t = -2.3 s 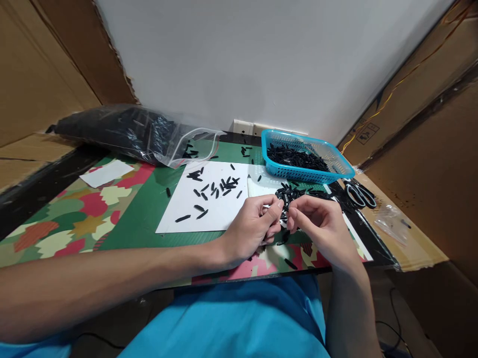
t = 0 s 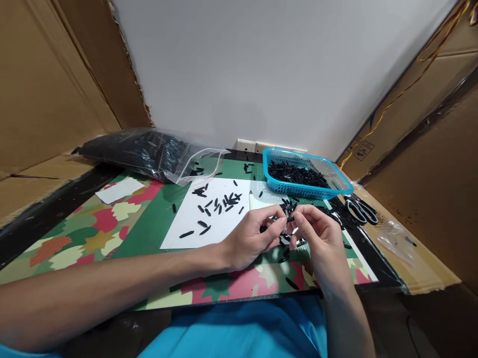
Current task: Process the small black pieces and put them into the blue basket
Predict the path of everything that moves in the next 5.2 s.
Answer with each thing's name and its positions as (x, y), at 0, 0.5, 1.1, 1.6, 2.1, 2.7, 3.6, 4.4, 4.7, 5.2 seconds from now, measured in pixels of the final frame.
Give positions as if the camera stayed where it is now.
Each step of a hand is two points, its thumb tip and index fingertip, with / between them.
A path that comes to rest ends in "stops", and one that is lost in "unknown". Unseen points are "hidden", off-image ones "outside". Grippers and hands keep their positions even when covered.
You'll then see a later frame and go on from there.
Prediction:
handful of small black pieces: (265, 229) (264, 225) (262, 222) (262, 223) (262, 224) (266, 233) (265, 237) stops
small black piece: (289, 219) (287, 217) (286, 216) (285, 217) (286, 216) (325, 180) hidden hidden hidden hidden
small black piece: hidden hidden hidden hidden hidden hidden (264, 240) (285, 217) stops
left hand: (291, 218)/(283, 234) (289, 213)/(279, 231) (287, 212)/(279, 224) (287, 214)/(279, 222) (289, 214)/(281, 221) (281, 206)/(278, 224) (277, 200)/(280, 219) (284, 211)/(277, 231) (286, 212)/(275, 230) (285, 206)/(274, 233)
right hand: (294, 211)/(291, 219) (292, 216)/(288, 226) (290, 219)/(287, 221) (288, 219)/(285, 220) (292, 217)/(290, 217) (325, 182)/(328, 178) (266, 242)/(260, 248) (294, 218)/(291, 221) (290, 217)/(289, 218) (290, 219)/(287, 223)

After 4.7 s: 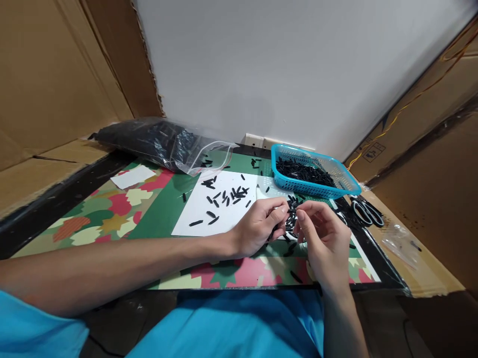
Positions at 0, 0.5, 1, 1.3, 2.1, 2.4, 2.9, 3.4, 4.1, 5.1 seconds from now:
handful of small black pieces: (273, 232) (273, 230) (273, 228) (272, 228) (271, 220) (272, 221) (277, 227) (275, 232) (271, 227) (269, 225)
small black piece: (293, 211) (291, 210) (293, 210) (305, 211) (294, 211) (296, 210) (297, 214) (295, 214) (332, 200) hidden
left hand: (296, 205)/(282, 223) (294, 200)/(281, 225) (294, 202)/(281, 228) (293, 202)/(282, 226) (299, 209)/(285, 222) (299, 210)/(289, 223) (299, 211)/(290, 226) (297, 202)/(286, 227) (289, 196)/(283, 222) (287, 196)/(282, 214)
right hand: (298, 211)/(296, 212) (298, 213)/(294, 217) (301, 211)/(297, 220) (310, 209)/(306, 215) (300, 214)/(297, 215) (304, 217)/(298, 214) (305, 218)/(296, 219) (302, 217)/(296, 218) (333, 190)/(331, 191) (277, 227)/(271, 233)

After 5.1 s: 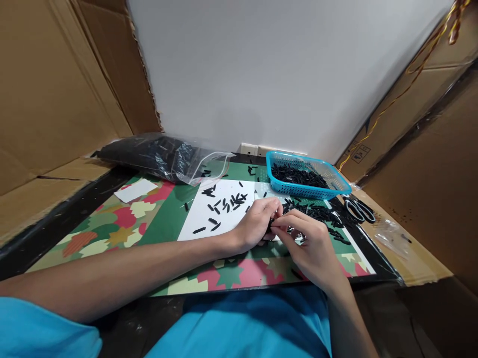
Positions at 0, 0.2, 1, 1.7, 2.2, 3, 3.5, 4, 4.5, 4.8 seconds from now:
small black piece: (271, 225) (273, 222) (293, 209) (293, 207) (292, 207) (291, 208) (293, 208) (292, 213) stops
left hand: (283, 198)/(280, 216) (285, 200)/(278, 217) (293, 207)/(285, 219) (297, 208)/(284, 219) (294, 205)/(283, 222) stops
right hand: (277, 228)/(271, 234) (279, 224)/(275, 228) (296, 207)/(296, 207) (296, 207)/(299, 205) (296, 208)/(296, 207) stops

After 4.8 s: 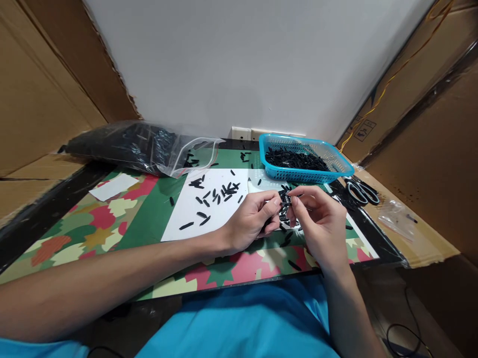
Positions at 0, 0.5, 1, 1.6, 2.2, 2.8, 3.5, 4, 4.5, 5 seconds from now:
small black piece: (285, 202) (281, 202) (280, 201) (301, 193) hidden hidden hidden hidden hidden hidden
small black piece: hidden hidden hidden hidden (268, 217) (283, 207) (282, 202) stops
left hand: (287, 196)/(275, 217) (285, 194)/(271, 213) (286, 196)/(271, 214) (277, 187)/(273, 205) (282, 189)/(282, 200) (290, 195)/(277, 212) (284, 192)/(274, 209) (284, 193)/(274, 212) (285, 192)/(272, 217) (286, 192)/(273, 217)
right hand: (291, 198)/(288, 198) (288, 205)/(285, 203) (285, 206)/(284, 206) (301, 196)/(299, 193) (271, 219)/(269, 221) (285, 211)/(288, 209) (285, 207)/(285, 205) (286, 205)/(287, 206) (290, 202)/(285, 209) (290, 201)/(288, 214)

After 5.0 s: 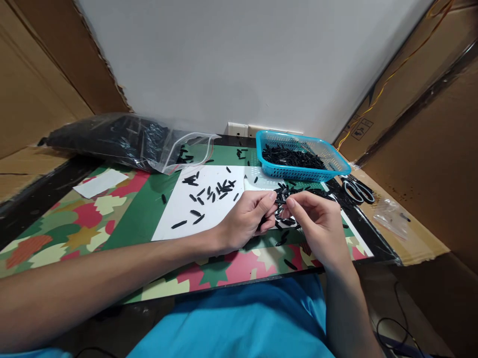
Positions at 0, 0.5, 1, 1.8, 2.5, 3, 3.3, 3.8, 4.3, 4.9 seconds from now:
small black piece: (281, 202) (281, 202) (315, 194) hidden hidden hidden hidden hidden hidden hidden
small black piece: hidden hidden hidden hidden (259, 211) (262, 215) (278, 204) stops
left hand: (283, 191)/(269, 216) (282, 191)/(267, 216) (277, 191)/(270, 214) (272, 181)/(277, 196) (273, 182)/(273, 197) (274, 186)/(271, 204) (277, 191)/(275, 204) (284, 192)/(272, 208) (281, 190)/(268, 210) (279, 191)/(269, 214)
right hand: (286, 200)/(284, 214) (286, 199)/(284, 217) (336, 170)/(325, 182) (267, 214)/(262, 213) (265, 215)/(255, 215) (270, 215)/(264, 219) (285, 205)/(283, 204) (288, 204)/(288, 201) (285, 206)/(284, 202) (286, 202)/(283, 205)

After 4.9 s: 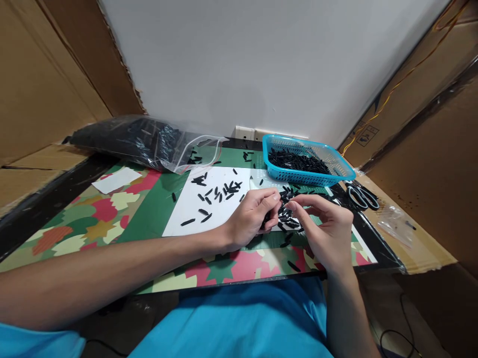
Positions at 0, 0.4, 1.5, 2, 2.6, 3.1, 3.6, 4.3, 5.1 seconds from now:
small black piece: (285, 203) (284, 205) (291, 210) (319, 173) hidden hidden hidden hidden hidden
small black piece: hidden hidden hidden hidden (270, 216) (288, 204) stops
left hand: (286, 192)/(274, 215) (288, 197)/(269, 219) (281, 197)/(267, 217) (278, 188)/(273, 207) (274, 180)/(282, 201) (287, 196)/(278, 212) (287, 194)/(277, 207) (286, 197)/(279, 203) (284, 195)/(278, 208)
right hand: (292, 204)/(288, 206) (291, 203)/(287, 211) (302, 209)/(300, 210) (318, 173)/(316, 177) (275, 216)/(273, 224) (292, 206)/(293, 209) stops

